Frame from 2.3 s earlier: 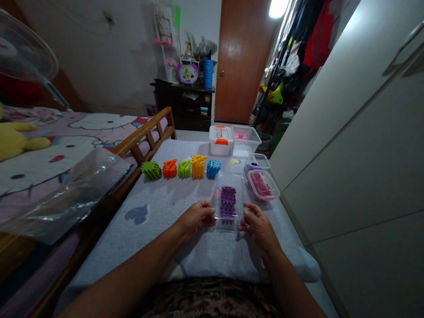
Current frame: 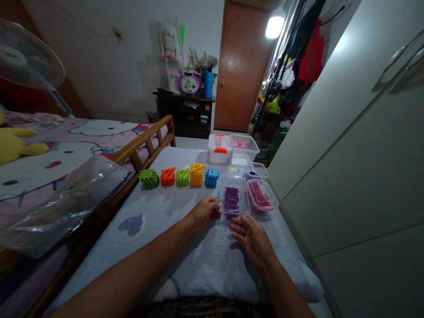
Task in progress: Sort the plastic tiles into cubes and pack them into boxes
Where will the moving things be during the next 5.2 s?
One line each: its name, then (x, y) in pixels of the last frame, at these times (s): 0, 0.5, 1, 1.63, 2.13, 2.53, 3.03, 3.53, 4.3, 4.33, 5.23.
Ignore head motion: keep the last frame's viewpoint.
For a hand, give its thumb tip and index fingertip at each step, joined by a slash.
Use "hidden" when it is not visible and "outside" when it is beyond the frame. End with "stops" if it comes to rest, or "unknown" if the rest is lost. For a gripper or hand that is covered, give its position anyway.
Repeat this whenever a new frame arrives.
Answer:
clear plastic container of purple tiles: (233, 198) (233, 188) (233, 180) (233, 175) stops
clear storage box with orange latches: (219, 155) (219, 155) (219, 155) (219, 155) (219, 155) (219, 155) (219, 152) (218, 150) (205, 158) (205, 164) (197, 222)
clear lid with orange handle: (220, 142) (220, 142) (220, 142) (220, 142) (220, 142) (220, 142) (219, 141) (219, 139) (205, 147) (205, 153) (197, 210)
left hand: (223, 207)/(218, 205) (226, 198)/(222, 197) (225, 188)/(220, 188) (225, 184)/(221, 183) (224, 183)/(222, 185) (218, 157)/(215, 155) (212, 139)/(211, 143) (210, 137)/(209, 140) (177, 146)/(178, 140) (174, 150)/(176, 144) (175, 201)/(173, 197)
right hand: (241, 214)/(242, 217) (239, 200)/(240, 205) (234, 190)/(234, 194) (234, 186)/(234, 187) (231, 185)/(233, 188) (228, 159)/(225, 159) (228, 155)/(222, 147) (227, 153)/(221, 146) (243, 137)/(241, 136) (244, 141)/(241, 140) (222, 202)/(225, 201)

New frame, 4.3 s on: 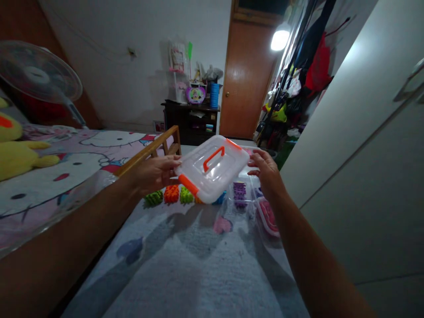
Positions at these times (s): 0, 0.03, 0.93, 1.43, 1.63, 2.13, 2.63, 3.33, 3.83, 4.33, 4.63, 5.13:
clear storage box with orange latches: (212, 178) (212, 184) (202, 250) (200, 252) (201, 252) (202, 250) (191, 251) (174, 251) (177, 250) stops
clear lid with orange handle: (212, 165) (212, 172) (203, 237) (201, 238) (203, 238) (203, 237) (193, 237) (258, 265) (250, 270) stops
left hand: (181, 164)/(183, 158) (178, 169)/(180, 161) (178, 226)/(176, 218) (175, 226)/(176, 222) (171, 227)/(175, 222) (171, 231)/(173, 222) (164, 233)/(167, 223) (140, 236)/(143, 228) (145, 240)/(148, 231) (146, 215)/(154, 211) (150, 220)/(157, 214) (150, 221)/(158, 214)
right hand: (254, 155)/(251, 152) (255, 159)/(250, 157) (230, 227)/(233, 224) (232, 224)/(230, 229) (239, 226)/(230, 227) (245, 222)/(241, 216) (210, 230)/(204, 231) (271, 265)/(266, 257) (261, 264)/(252, 257) (225, 200)/(224, 181) (220, 201)/(219, 183) (217, 198)/(217, 187)

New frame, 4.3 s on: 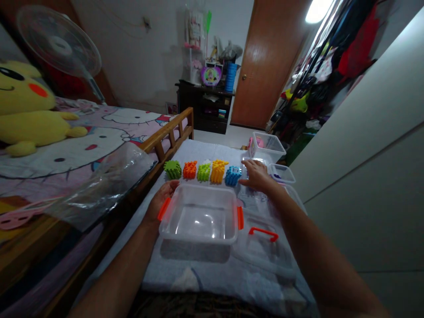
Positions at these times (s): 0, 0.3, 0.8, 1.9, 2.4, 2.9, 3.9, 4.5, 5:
blue tile stack with white window: (233, 171) (232, 172) (231, 172) (188, 217) (186, 216) (187, 214) (186, 209) stops
left hand: (172, 184)/(177, 182) (176, 188)/(180, 185) stops
right hand: (241, 181)/(241, 163) (234, 182)/(234, 166) (232, 179)/(232, 169) (191, 228)/(192, 213) (189, 227)/(190, 211) (192, 223)/(192, 208) (188, 210)/(192, 200) (230, 185)/(229, 172) (235, 179)/(234, 170)

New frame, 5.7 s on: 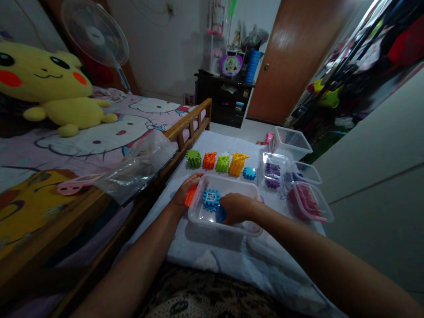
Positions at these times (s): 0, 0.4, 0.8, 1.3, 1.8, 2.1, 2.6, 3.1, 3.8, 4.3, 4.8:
blue square tile stack: (221, 214) (220, 211) (215, 212) (213, 212) (213, 216) stops
right hand: (224, 226)/(224, 210) (221, 226)/(222, 214) (212, 228)/(216, 220) (212, 225)/(216, 219) (211, 221)/(209, 220) (215, 218)/(211, 218) (211, 219)/(212, 214) (211, 221)/(213, 214) (216, 219)/(214, 213) (217, 215)/(215, 212) (217, 213)/(213, 213)

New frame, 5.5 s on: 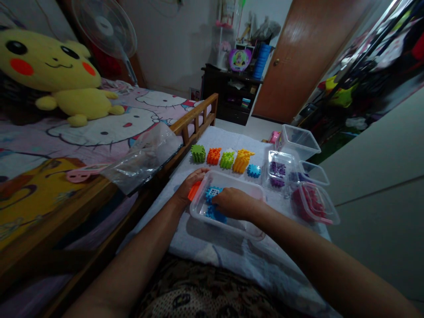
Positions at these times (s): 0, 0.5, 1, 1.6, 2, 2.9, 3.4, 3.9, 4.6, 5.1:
right hand: (218, 205)/(216, 208) (216, 206)/(213, 201) (227, 217)/(224, 211) (220, 210)/(211, 209) (218, 212)/(205, 212) (227, 220)/(220, 224) (225, 221)/(221, 224) (255, 172)/(251, 175) (252, 175)/(251, 169) (256, 177)/(253, 169)

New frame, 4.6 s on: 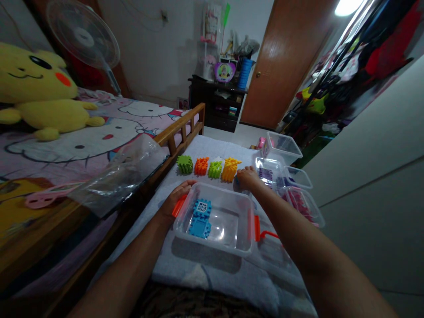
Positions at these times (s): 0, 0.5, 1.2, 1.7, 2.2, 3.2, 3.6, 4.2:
blue gear-shaped tile stack: (238, 180) (240, 181) (215, 221) (215, 218) (219, 218) (218, 214) stops
right hand: (240, 183)/(239, 177) (244, 185)/(241, 177) (224, 226)/(218, 213) (217, 226)/(216, 211) (232, 238)/(221, 240) (240, 173)/(236, 170) (230, 172)/(228, 153) (233, 177)/(229, 156)

